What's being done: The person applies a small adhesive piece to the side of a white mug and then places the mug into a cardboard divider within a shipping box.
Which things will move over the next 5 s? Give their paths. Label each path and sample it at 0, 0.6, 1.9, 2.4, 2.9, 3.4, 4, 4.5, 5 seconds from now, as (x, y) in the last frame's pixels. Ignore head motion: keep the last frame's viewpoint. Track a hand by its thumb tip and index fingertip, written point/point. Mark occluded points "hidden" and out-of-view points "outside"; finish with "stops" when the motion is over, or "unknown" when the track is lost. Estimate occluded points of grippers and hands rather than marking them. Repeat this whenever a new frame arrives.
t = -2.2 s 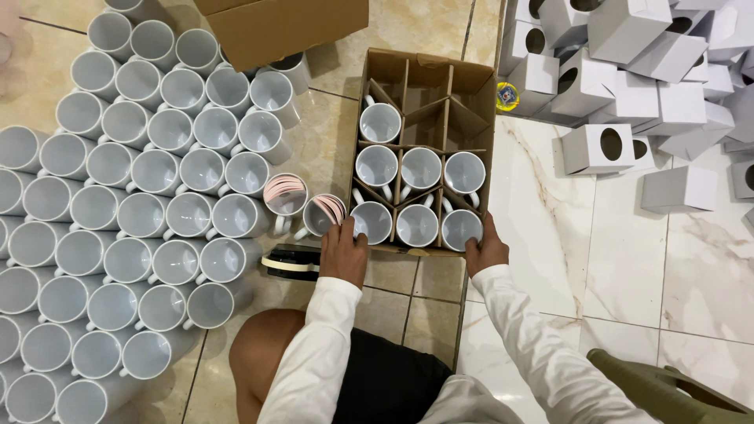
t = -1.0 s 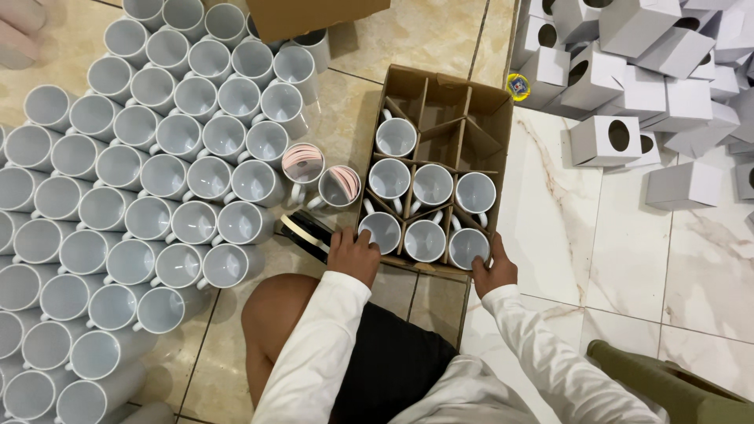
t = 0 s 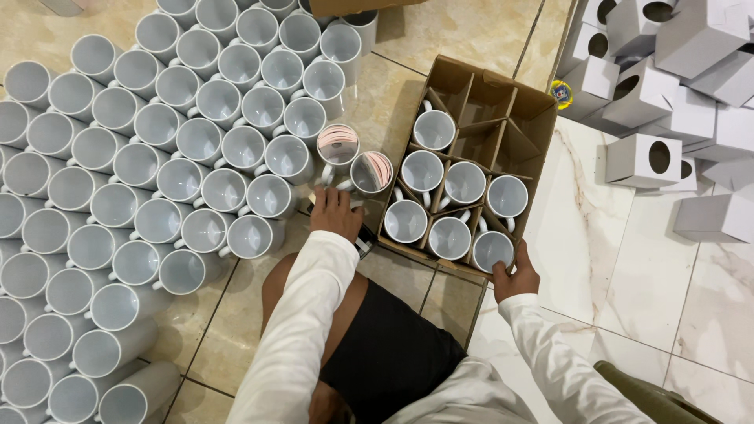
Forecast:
black tape dispenser: (342, 226) (335, 216) (320, 216) stops
white mug: (137, 395) (137, 395) (137, 395) (143, 382) (179, 404) (226, 396) (276, 338) (267, 330) (283, 311)
left hand: (344, 226)/(350, 212) (342, 214)/(342, 208) (183, 416)/(170, 405) (172, 385)/(171, 379) (177, 410)/(177, 397) (243, 370)/(246, 361) (278, 337)/(283, 337) (266, 328)/(283, 327) (276, 319)/(290, 300)
right hand: (501, 263)/(524, 242) (501, 259)/(522, 238) (191, 417)/(185, 409) (206, 391)/(201, 390) (206, 413)/(167, 365) (262, 402)/(218, 327) (318, 299)/(291, 243) (354, 138)/(351, 125) (353, 122)/(352, 120)

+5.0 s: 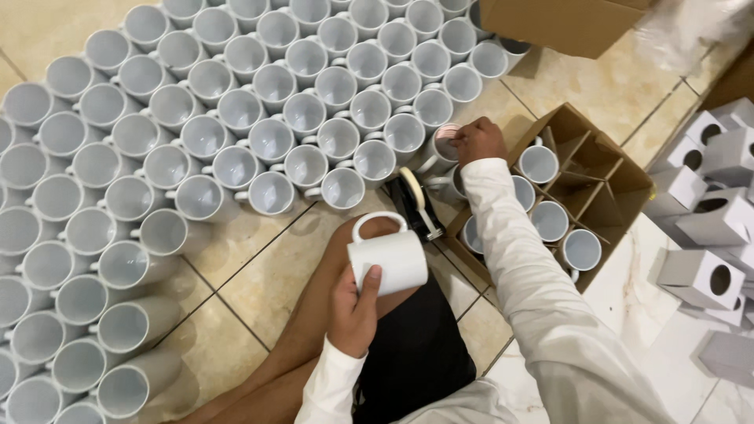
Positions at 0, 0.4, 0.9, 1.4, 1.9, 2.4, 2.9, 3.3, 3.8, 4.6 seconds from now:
white mug: (388, 263) (388, 263) (385, 262) (386, 262) (385, 260) (369, 279) (368, 283) (374, 282) (379, 282) (380, 305)
pink transfer paper: hidden hidden (452, 131) (458, 132) (426, 211) (372, 277) (377, 276) (383, 276) (386, 279) (384, 299)
left hand: (374, 268)/(382, 258) (369, 270)/(373, 255) (365, 270)/(370, 254) (378, 280)/(372, 254) (363, 277)/(377, 249) (360, 280)/(374, 262) (369, 297)/(337, 269) (382, 307)/(358, 261) (383, 306)/(359, 263) (384, 326)/(355, 285)
right hand: (467, 133)/(466, 131) (454, 137)/(453, 135) (455, 134)/(457, 136) (470, 127)/(467, 128) (431, 210)/(433, 206) (371, 308)/(373, 280) (385, 298)/(381, 262) (392, 298)/(385, 259) (427, 241)/(438, 212) (415, 231)/(424, 221)

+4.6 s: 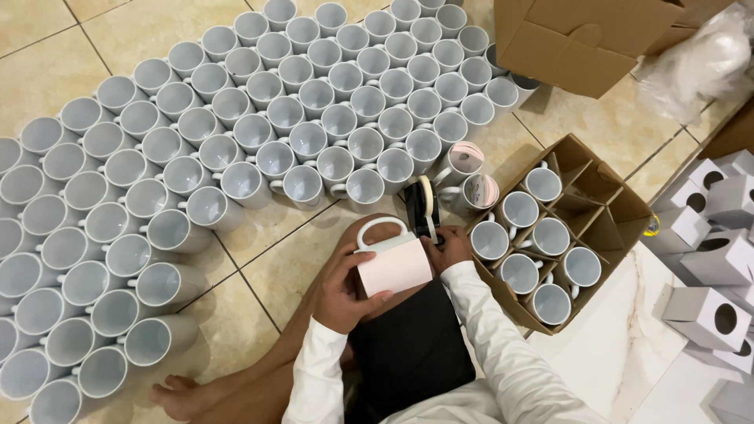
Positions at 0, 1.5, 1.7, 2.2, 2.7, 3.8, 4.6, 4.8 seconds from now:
small piece of tape: hidden hidden hidden (463, 242) (399, 242) (397, 249) (387, 236) (386, 237)
right hand: (426, 238)/(436, 231) (438, 252)/(436, 252) (437, 255)/(436, 253) (459, 247)/(460, 243) (396, 247)/(399, 242) (398, 262)/(410, 231) (439, 238)/(444, 235) (438, 237)/(440, 237)

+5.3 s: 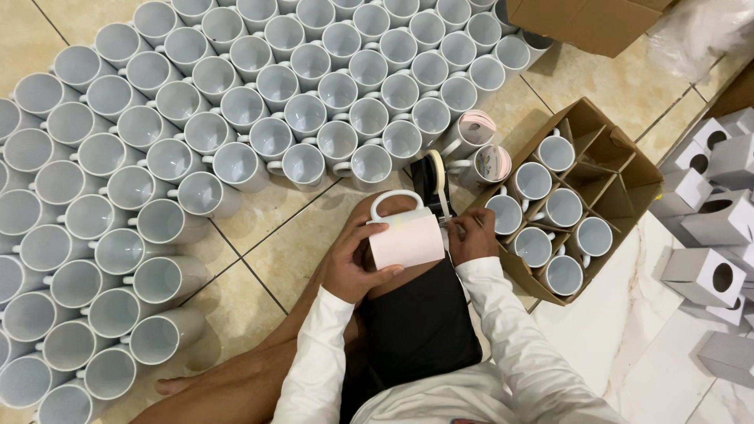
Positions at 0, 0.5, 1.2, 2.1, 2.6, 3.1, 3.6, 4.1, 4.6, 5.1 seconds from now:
white mug: (405, 239) (404, 241) (404, 237) (403, 235) (399, 236) (399, 233) (413, 254) (409, 252) (411, 250) (405, 246)
pink transfer paper: hidden hidden hidden hidden hidden hidden hidden (495, 160) (497, 161) (511, 154)
small piece of tape: hidden (444, 225) (468, 233) (412, 257) (408, 258) (404, 254) hidden hidden hidden hidden
left hand: (402, 268)/(382, 226) (402, 269)/(383, 227) (403, 265)/(383, 222) (402, 261)/(384, 221) (395, 259)/(378, 220) (389, 255)/(373, 264) (408, 262)/(401, 275) (410, 272)/(404, 267) (414, 265)/(402, 280) (402, 251)/(395, 271)
right hand: (451, 223)/(455, 223) (447, 230)/(452, 227) (468, 241)/(474, 230) (409, 254)/(444, 261) (427, 257)/(446, 222) (415, 253)/(420, 258) (460, 214)/(465, 228) (491, 173)/(503, 165) (505, 160)/(511, 161) (526, 153)/(535, 141)

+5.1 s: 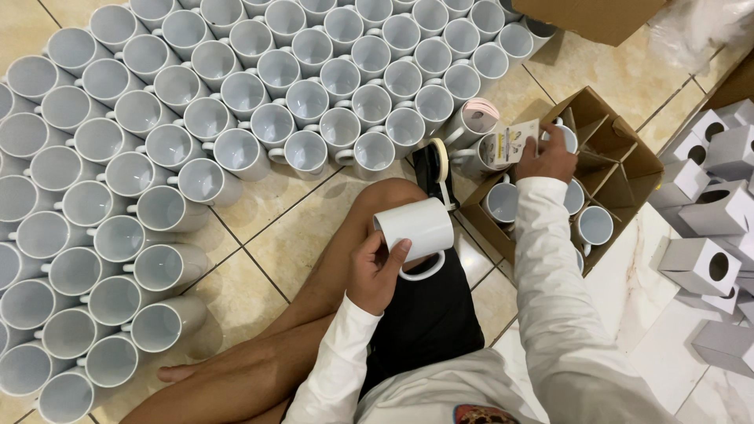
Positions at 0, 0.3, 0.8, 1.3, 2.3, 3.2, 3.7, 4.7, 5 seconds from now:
pink transfer paper: (516, 143) (465, 213) (408, 225) (415, 229) (416, 230) (416, 231) (413, 236) stops
left hand: (411, 236)/(402, 257) (389, 232)/(399, 241) (395, 234)/(397, 233) (416, 254)/(373, 204) (414, 258)/(389, 208) (411, 259)/(394, 212) (410, 261)/(391, 217) stops
right hand: (531, 141)/(541, 129) (460, 208)/(460, 203) (419, 247)/(418, 218) (425, 251)/(428, 217) (428, 252)/(429, 218) (426, 256)/(428, 217) (457, 202)/(457, 193) (450, 213)/(459, 209) (451, 217)/(469, 215)

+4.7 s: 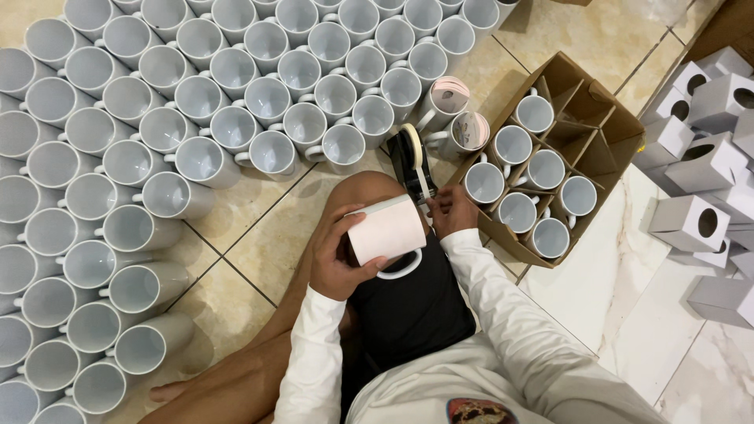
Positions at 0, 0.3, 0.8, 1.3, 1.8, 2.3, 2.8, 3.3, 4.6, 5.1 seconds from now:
small piece of tape: hidden hidden (440, 178) (387, 211) (388, 212) (383, 216) stops
small piece of tape: hidden hidden hidden hidden hidden hidden hidden hidden (431, 260) (397, 256)
left hand: (386, 255)/(362, 214) (385, 255)/(362, 214) (390, 258)/(367, 216) (391, 260)/(371, 222) (393, 264)/(378, 229) (391, 260)/(369, 220) (390, 261)/(367, 222) (390, 261)/(366, 223) (388, 255)/(363, 214) (390, 262)/(366, 221)
right hand: (431, 198)/(440, 193) (433, 202)/(450, 198) (440, 181)/(444, 165) (386, 214)/(387, 206) (385, 206)/(399, 173) (395, 246)/(410, 190) (425, 193)/(429, 184) (428, 193)/(428, 192) (429, 258)/(435, 257) (395, 256)/(402, 259)

